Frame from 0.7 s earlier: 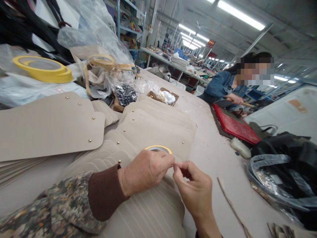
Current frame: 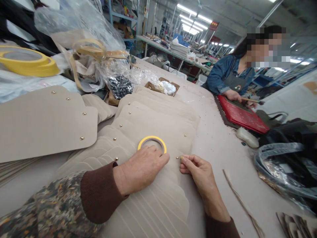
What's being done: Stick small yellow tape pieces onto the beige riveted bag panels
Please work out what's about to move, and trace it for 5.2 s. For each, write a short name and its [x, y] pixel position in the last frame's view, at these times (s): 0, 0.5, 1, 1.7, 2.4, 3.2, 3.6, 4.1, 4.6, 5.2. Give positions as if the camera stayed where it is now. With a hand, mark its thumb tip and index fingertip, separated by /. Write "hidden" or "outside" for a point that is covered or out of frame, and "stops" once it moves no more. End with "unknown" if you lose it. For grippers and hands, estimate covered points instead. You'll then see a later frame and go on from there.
yellow tape roll: [152, 149] [157, 154] [154, 154] [150, 151] [154, 145] [158, 147] [156, 144] [157, 139] [157, 139] [155, 140]
small yellow tape piece: [180, 158] [176, 169] [170, 182] [170, 182] [170, 182] hidden hidden hidden hidden hidden
left hand: [157, 162]/[161, 167] [163, 173]/[162, 178] [164, 171]/[163, 176] [159, 166]/[160, 169] [163, 161]/[165, 163] [168, 165]/[175, 153] [166, 159]/[167, 163] [162, 153]/[163, 156] stops
right hand: [181, 157]/[181, 159] [182, 156]/[181, 159] [181, 158]/[179, 162] [176, 155]/[176, 157] [175, 158]/[174, 161] [177, 163]/[172, 163] [176, 161]/[173, 162] [184, 155]/[183, 158] [179, 155]/[178, 160] [180, 159]/[179, 160]

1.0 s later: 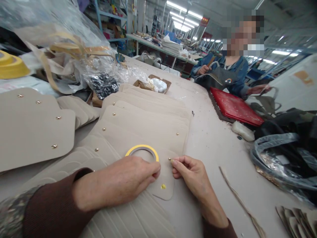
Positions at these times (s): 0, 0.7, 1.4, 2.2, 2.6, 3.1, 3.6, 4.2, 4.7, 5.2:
yellow tape roll: [142, 158] [139, 154] [142, 148] [145, 150] [143, 147] [147, 140] [146, 141] [144, 142] [147, 145] [148, 146]
left hand: [153, 176]/[151, 182] [149, 170]/[150, 174] [152, 165]/[155, 166] [157, 169]/[165, 154] [154, 162]/[156, 167] [152, 156]/[154, 159] [153, 156]/[154, 160] [152, 156]/[153, 160] [157, 161]/[165, 155] [159, 163]/[160, 160]
right hand: [172, 159]/[172, 163] [168, 156]/[169, 158] [167, 159]/[166, 163] [166, 166]/[161, 167] [166, 164]/[162, 165] [176, 155]/[176, 158] [172, 156]/[171, 161] [173, 160]/[172, 162] [170, 166]/[167, 170] [167, 164]/[161, 166]

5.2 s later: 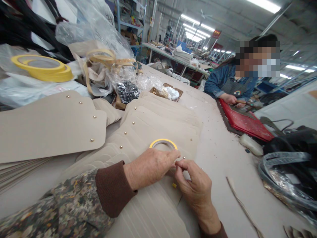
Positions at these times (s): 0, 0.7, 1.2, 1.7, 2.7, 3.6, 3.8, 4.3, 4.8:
small yellow tape piece: hidden [184, 159] [183, 169] [182, 181] stops
left hand: [173, 165]/[174, 162] [166, 162]/[168, 165] [167, 162]/[168, 166] [165, 162]/[167, 166] [177, 167]/[181, 159] [170, 160]/[169, 162] stops
right hand: [181, 166]/[176, 167] [186, 158]/[185, 161] [184, 158]/[182, 162] [187, 161]/[186, 162] [184, 167]/[178, 165] [190, 160]/[189, 163] [188, 161]/[187, 165] [189, 159]/[190, 157] [186, 165]/[183, 168]

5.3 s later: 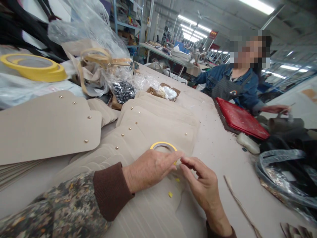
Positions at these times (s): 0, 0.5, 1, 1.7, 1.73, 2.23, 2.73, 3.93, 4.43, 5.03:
yellow tape roll: [163, 151] [163, 150] [162, 150] [159, 148] [160, 148] [158, 148] [159, 148] [164, 148] [163, 138] [163, 143]
small yellow tape piece: hidden hidden hidden hidden hidden hidden hidden hidden [189, 156] [179, 163]
left hand: [174, 166]/[180, 156] [175, 167]/[176, 160] [170, 163]/[172, 166] [167, 164]/[166, 166] [167, 164]/[166, 166] [165, 163]/[166, 166] [165, 160]/[167, 164] [174, 160]/[173, 165] [169, 152]/[169, 155] [169, 159]/[169, 161]
right hand: [184, 166]/[180, 162] [181, 168]/[177, 163] [182, 167]/[176, 165] [185, 159]/[185, 162] [185, 159]/[184, 162] [185, 158]/[187, 156] [182, 162]/[180, 164] [178, 159]/[174, 158] [188, 154]/[186, 155] [180, 163]/[179, 168]

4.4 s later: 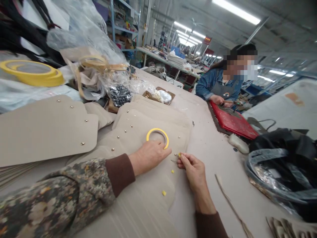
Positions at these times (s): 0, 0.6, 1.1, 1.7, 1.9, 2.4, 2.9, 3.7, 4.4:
yellow tape roll: [158, 139] [157, 144] [156, 145] [153, 144] [156, 145] [159, 148] [159, 148] [156, 148] [155, 147]
small yellow tape piece: [179, 155] [168, 162] [165, 166] stops
left hand: [163, 153]/[163, 156] [163, 160]/[163, 162] [162, 159]/[162, 161] [156, 156]/[159, 160] [159, 157]/[163, 159] [166, 163]/[172, 157] [167, 160]/[168, 163] [163, 162]/[162, 164] [158, 158]/[161, 163]
right hand: [181, 154]/[179, 155] [174, 163]/[173, 168] [179, 162]/[179, 162] [173, 167]/[173, 175] [173, 168]/[173, 174] [173, 164]/[168, 163] [173, 160]/[172, 164] [174, 157]/[175, 159] [172, 163]/[171, 167]

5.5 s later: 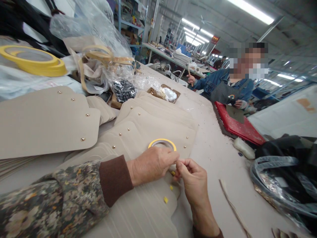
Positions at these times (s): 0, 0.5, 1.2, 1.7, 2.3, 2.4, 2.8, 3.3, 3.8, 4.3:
left hand: [169, 162]/[170, 165] [168, 158]/[166, 160] [166, 157]/[167, 159] [168, 157]/[172, 160] [173, 165]/[175, 162] [172, 164]/[172, 163] [174, 161]/[172, 164] [168, 160]/[167, 163] stops
right hand: [177, 162]/[176, 166] [179, 162]/[179, 168] [180, 165]/[179, 170] [178, 166]/[178, 179] [179, 165]/[174, 165] [179, 166]/[175, 165] [183, 159]/[183, 162] [181, 157]/[181, 163] [184, 155]/[186, 156] [180, 159]/[178, 162]

